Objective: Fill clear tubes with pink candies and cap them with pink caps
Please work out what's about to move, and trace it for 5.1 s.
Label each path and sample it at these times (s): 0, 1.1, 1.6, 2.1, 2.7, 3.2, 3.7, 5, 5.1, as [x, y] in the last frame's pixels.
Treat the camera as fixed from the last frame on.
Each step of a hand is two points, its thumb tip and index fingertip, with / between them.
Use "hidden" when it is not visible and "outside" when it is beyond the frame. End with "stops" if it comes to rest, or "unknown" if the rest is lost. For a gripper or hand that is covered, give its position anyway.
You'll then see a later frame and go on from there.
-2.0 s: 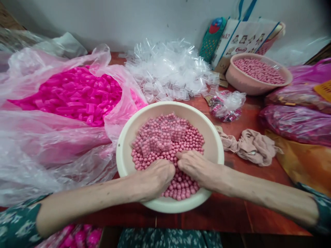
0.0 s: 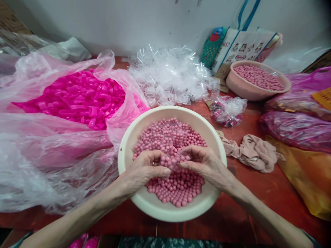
clear tube of pink candies: [182, 159] [178, 157] [179, 143] hidden hidden hidden hidden hidden hidden
left hand: [172, 172]/[170, 168] [170, 166]/[168, 160] [168, 164]/[166, 160] [169, 170]/[169, 166] [168, 171]/[168, 166] [168, 169]/[166, 164] [167, 168]/[167, 163] [144, 166]/[152, 167] [147, 165]/[152, 167]
right hand: [181, 163]/[179, 157] [180, 159]/[181, 153] [183, 145]/[183, 146] [174, 163]/[170, 152] [180, 166]/[184, 164] [181, 135]/[178, 139] [181, 143]/[178, 143] stops

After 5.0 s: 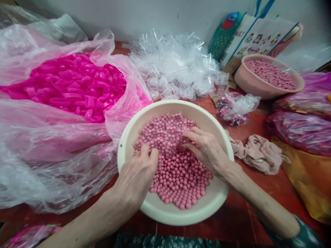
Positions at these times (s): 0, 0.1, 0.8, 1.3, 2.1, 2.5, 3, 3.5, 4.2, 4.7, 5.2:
clear tube of pink candies: hidden hidden [181, 145] [174, 160] [174, 161] [181, 146] hidden hidden hidden hidden hidden
handful of pink caps: hidden hidden hidden hidden hidden hidden hidden hidden [97, 109] [64, 79] [184, 153]
left hand: [146, 163]/[154, 164] [149, 163]/[154, 165] [152, 159]/[154, 163] [181, 168]/[182, 165] [183, 174]/[179, 166] [168, 161]/[169, 156] [70, 160]/[72, 155] [64, 118]/[71, 110] [87, 114]/[93, 104] [50, 86]/[64, 77] [175, 176]/[193, 141]
right hand: [187, 144]/[181, 142] [187, 143]/[180, 140] [187, 145]/[188, 147] [181, 167]/[184, 170] [175, 168]/[174, 159] [187, 147]/[186, 142] [183, 145]/[182, 135] [90, 110]/[89, 111] [92, 112]/[95, 105] [69, 93]/[59, 72] [187, 157]/[175, 148]

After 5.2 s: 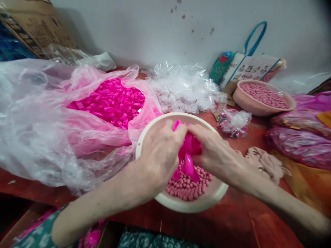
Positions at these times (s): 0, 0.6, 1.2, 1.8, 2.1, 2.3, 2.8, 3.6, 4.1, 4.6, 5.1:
plastic bag of pink caps: [82, 123] [82, 123] [83, 108] [83, 109] [83, 117] [81, 117] [85, 120] stops
handful of pink caps: [187, 148] [186, 170] stops
clear tube of pink candies: hidden hidden hidden hidden hidden hidden hidden [184, 143] [173, 155] [170, 158] [167, 155]
pink cap: hidden hidden hidden hidden hidden hidden [201, 135] [198, 142] [179, 149] [175, 151] [174, 147]
left hand: [181, 160]/[193, 137] [151, 171]/[156, 158] [89, 127]/[96, 128] [107, 132]/[110, 136] [105, 151]/[114, 151] [107, 156]/[110, 152] [179, 143]/[184, 143] [192, 147]/[186, 143] [182, 163]/[179, 154] [180, 163]/[178, 157] [177, 157]/[175, 154]
right hand: [190, 152]/[181, 143] [202, 160]/[198, 160] [199, 160]/[197, 158] [200, 159]/[197, 158] [202, 151]/[199, 151] [198, 144]/[198, 143] [198, 137]/[197, 138] [198, 146]/[197, 140] [192, 154]/[182, 148] [186, 154]/[178, 150] [184, 155]/[172, 149]

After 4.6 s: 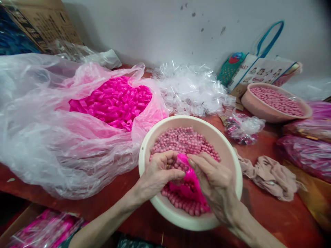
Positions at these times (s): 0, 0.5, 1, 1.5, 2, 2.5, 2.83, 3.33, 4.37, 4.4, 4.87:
left hand: [188, 174]/[186, 167] [185, 166]/[182, 163] [185, 166]/[182, 165] [185, 167]/[181, 167] [185, 165]/[181, 165] [184, 162]/[180, 163] [183, 165]/[178, 167] [185, 163]/[183, 165] [186, 166]/[185, 164] [186, 166]/[184, 165] [186, 167]/[183, 168]
right hand: [195, 164]/[186, 159] [193, 166]/[180, 158] [195, 167]/[186, 156] [192, 173]/[185, 159] [198, 161]/[197, 152] [176, 174]/[178, 153] [172, 173]/[180, 166] [188, 142]/[189, 161] [176, 155]/[187, 163] [178, 157]/[187, 164] [185, 160]/[189, 167]

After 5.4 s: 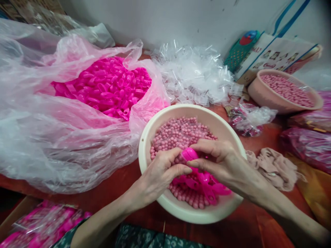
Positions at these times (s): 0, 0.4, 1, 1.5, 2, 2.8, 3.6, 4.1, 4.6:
clear tube of pink candies: [181, 161] [183, 162] [184, 162] [177, 168] [179, 158] [173, 155] [119, 168] [124, 170] [128, 172]
pink cap: [189, 154] [192, 157] [191, 148] [182, 152] [183, 143] [175, 139] [117, 153] [131, 163] [135, 166]
left hand: [193, 167]/[189, 169] [195, 169]/[190, 173] [191, 164]/[193, 144] [184, 157]/[188, 148] [182, 151]/[182, 135] [177, 146]/[177, 133] [121, 160]/[115, 145] [130, 165]/[132, 156] [129, 173]/[134, 162]
right hand: [189, 160]/[195, 168] [199, 169]/[196, 167] [185, 174]/[184, 148] [173, 168]/[186, 163] [174, 169]/[183, 142] [171, 166]/[180, 155] [214, 148]/[214, 144] [195, 152]/[189, 147] [195, 150]/[190, 152]

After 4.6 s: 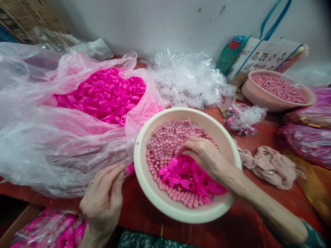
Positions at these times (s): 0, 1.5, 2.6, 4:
clear tube of pink candies: [181, 148] [172, 160] [178, 166] [172, 165]
pink cap: hidden [196, 146] [190, 152] [182, 159]
left hand: [124, 176]/[129, 165] [178, 164]/[178, 153] [187, 171]/[187, 167] [183, 165]/[182, 159]
right hand: [188, 151]/[184, 153] [192, 157]/[194, 154] [185, 161]/[183, 154] [171, 185]/[177, 155]

